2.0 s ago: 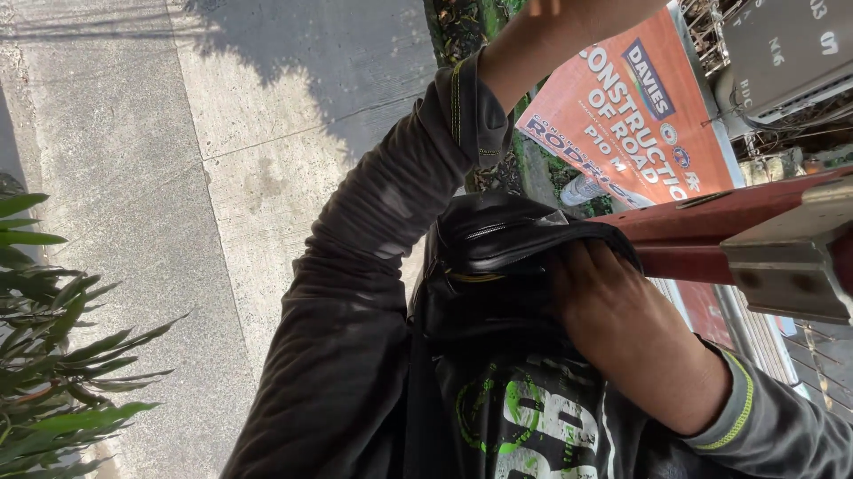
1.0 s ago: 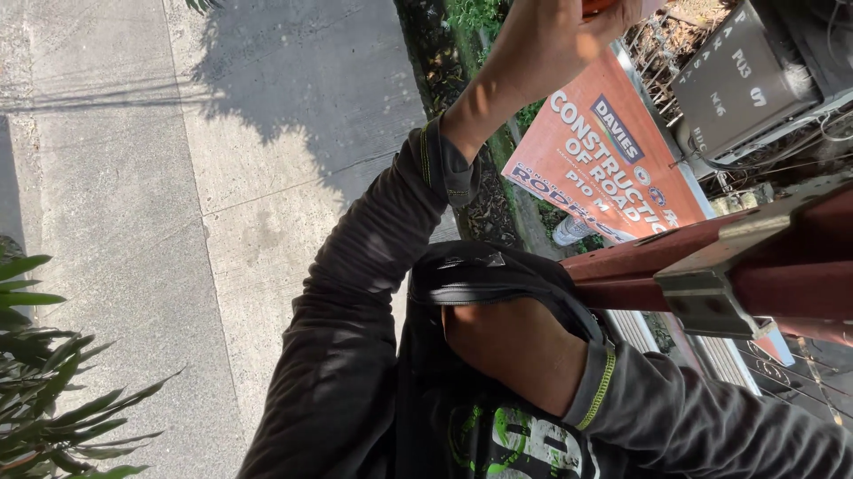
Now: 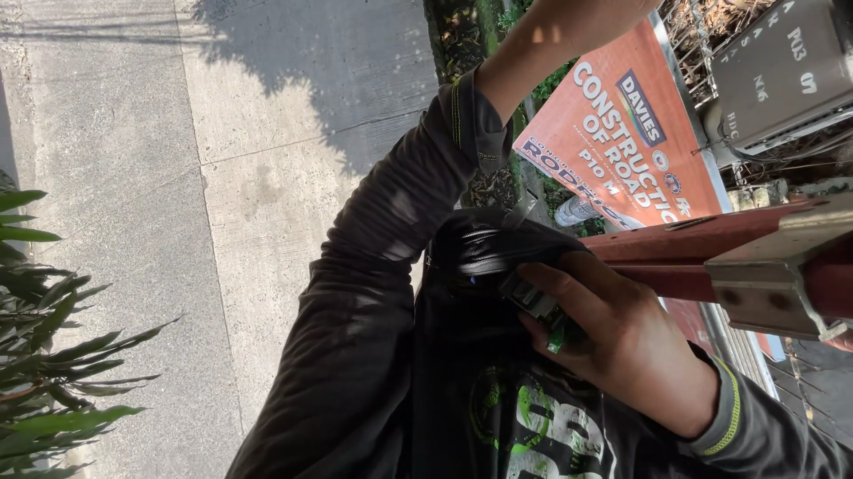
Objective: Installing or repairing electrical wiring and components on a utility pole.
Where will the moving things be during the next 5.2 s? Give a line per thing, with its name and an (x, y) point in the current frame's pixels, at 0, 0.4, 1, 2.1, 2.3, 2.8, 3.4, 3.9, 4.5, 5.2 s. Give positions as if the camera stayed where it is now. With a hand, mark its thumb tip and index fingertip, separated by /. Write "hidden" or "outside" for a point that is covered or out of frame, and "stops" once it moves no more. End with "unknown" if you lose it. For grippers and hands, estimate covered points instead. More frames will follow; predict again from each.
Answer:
blue and silver fiber cleaver: (540, 309) (543, 322) (549, 326) (835, 8) (779, 15) outside outside outside outside outside
orange fiber holder: hidden hidden hidden (654, 52) (610, 51) outside outside outside outside outside
thin black fiber cable with orange tip: hidden hidden hidden hidden hidden outside (782, 4) hidden hidden hidden
right hand: (530, 326)/(529, 263) (542, 376)/(518, 311) (583, 337)/(564, 318) outside outside outside outside outside outside outside

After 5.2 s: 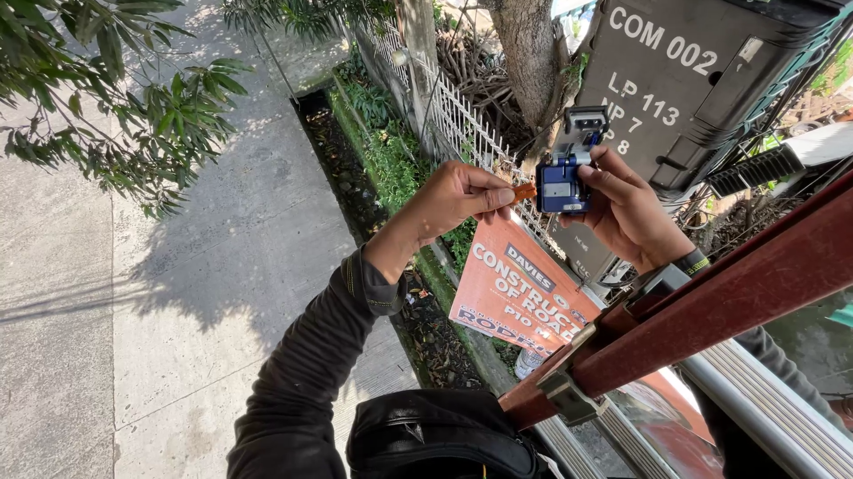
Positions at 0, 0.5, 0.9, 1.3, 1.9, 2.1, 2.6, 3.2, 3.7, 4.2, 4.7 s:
blue and silver fiber cleaver: (565, 173) (553, 180) (541, 177) (544, 171) (545, 173) (545, 172) (543, 173) (555, 163) (549, 170) (552, 177) (551, 187)
orange fiber holder: (522, 193) (536, 198) (529, 191) (529, 188) (530, 190) (532, 188) (533, 190) (539, 185) (537, 185) (537, 190) hidden
left hand: (508, 194)/(515, 197) (521, 198)/(517, 205) (520, 190)/(516, 192) (517, 190)/(517, 192) (519, 189)/(518, 192) (521, 188)/(519, 193) stops
right hand: (591, 165)/(582, 152) (598, 152)/(556, 163) (591, 144)/(545, 147) (594, 139)/(559, 143) (612, 130)/(540, 142) (617, 130)/(541, 144) (603, 141)/(537, 151) (549, 186)/(546, 162) (616, 114)/(544, 150) (585, 128)/(546, 155) (569, 175)/(539, 159)

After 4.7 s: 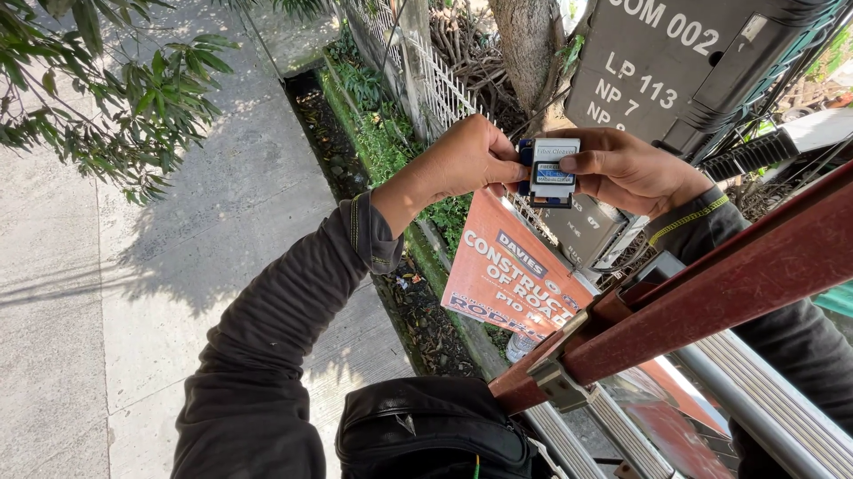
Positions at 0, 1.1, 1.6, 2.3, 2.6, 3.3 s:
blue and silver fiber cleaver: (550, 172) (539, 163) (543, 165) (541, 154) (536, 152) (533, 156)
left hand: (525, 174)/(523, 173) (513, 166)/(511, 168) (516, 169)/(515, 168) (512, 170)/(506, 171) (506, 167)/(501, 170) (505, 166)/(500, 171)
right hand: (570, 160)/(539, 143) (557, 193)/(543, 122) (550, 212)/(544, 133) (648, 95)/(535, 123) (644, 97)/(531, 138) (639, 97)/(520, 138)

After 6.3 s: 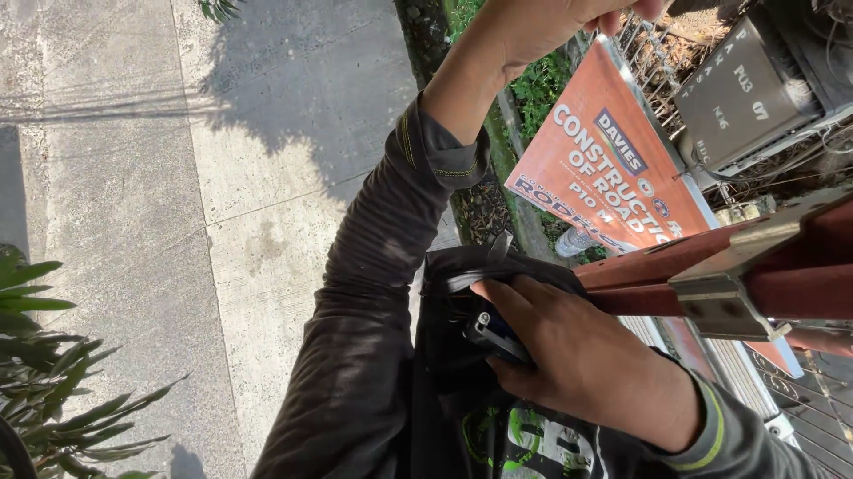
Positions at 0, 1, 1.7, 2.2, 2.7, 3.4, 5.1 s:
blue and silver fiber cleaver: (496, 338) (480, 326) (480, 326) (480, 326) (480, 326) (480, 326) hidden
thin black fiber cable with orange tip: hidden hidden outside (818, 15) outside hidden outside
left hand: outside/(641, 26) outside outside outside outside outside (678, 2)/outside
right hand: (500, 368)/(477, 284) outside outside outside outside outside outside

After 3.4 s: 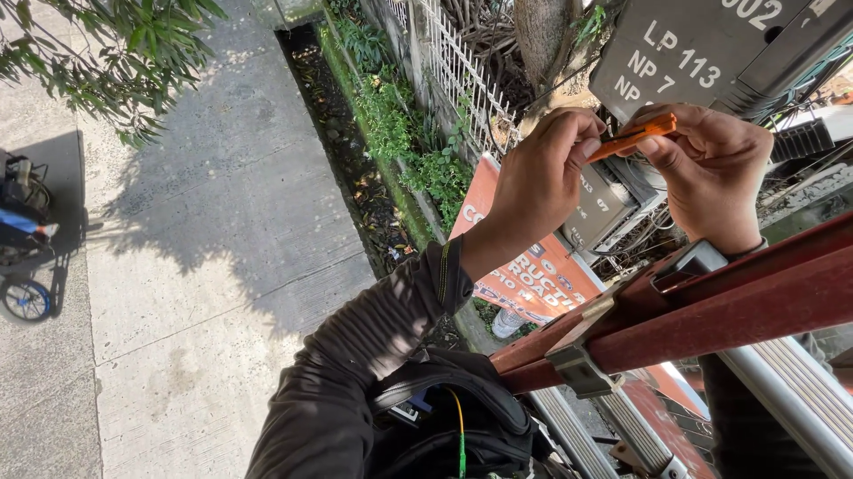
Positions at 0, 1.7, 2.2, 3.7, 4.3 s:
orange fiber holder: (633, 137) outside (607, 135) (536, 141) (543, 141)
green fiber connector: hidden outside outside (591, 133) (588, 156)
thin black fiber cable with orange tip: hidden (555, 91) (604, 58) (581, 60) (608, 74)
left hand: (592, 137)/(589, 130) (520, 150)/(540, 143) (596, 145)/(605, 104) (579, 142)/(581, 130) (573, 158)/(584, 155)
right hand: (654, 141)/(663, 110) outside (608, 148)/(606, 125) (587, 149)/(593, 122) (623, 139)/(607, 116)

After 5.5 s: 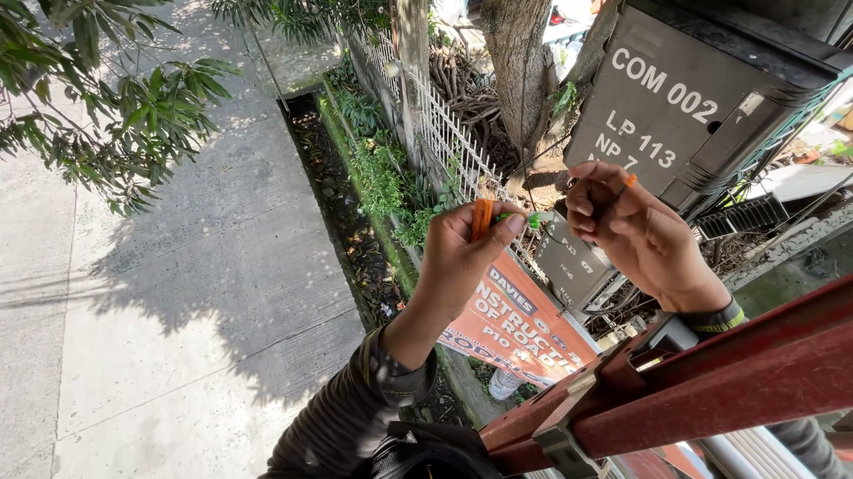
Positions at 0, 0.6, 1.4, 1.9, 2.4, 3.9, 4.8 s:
orange fiber holder: (481, 220) (449, 214) (447, 214) (442, 215) (437, 223) (449, 246) (450, 249)
green fiber connector: (520, 220) (488, 213) (487, 214) (480, 218) (480, 221) (501, 246) (504, 252)
thin black fiber cable with orange tip: (626, 184) (616, 200) (593, 221) (578, 247) (584, 229) (565, 249) (568, 256)
left hand: (517, 221)/(523, 222) (482, 217)/(489, 210) (480, 220)/(487, 212) (476, 218)/(478, 218) (474, 222)/(479, 220) (497, 249)/(496, 247) (500, 253)/(498, 248)
right hand: (603, 215)/(579, 188) (609, 200)/(586, 212) (600, 228)/(599, 235) (600, 246)/(599, 240) (610, 236)/(611, 228) (590, 255)/(593, 245) (593, 262)/(595, 252)

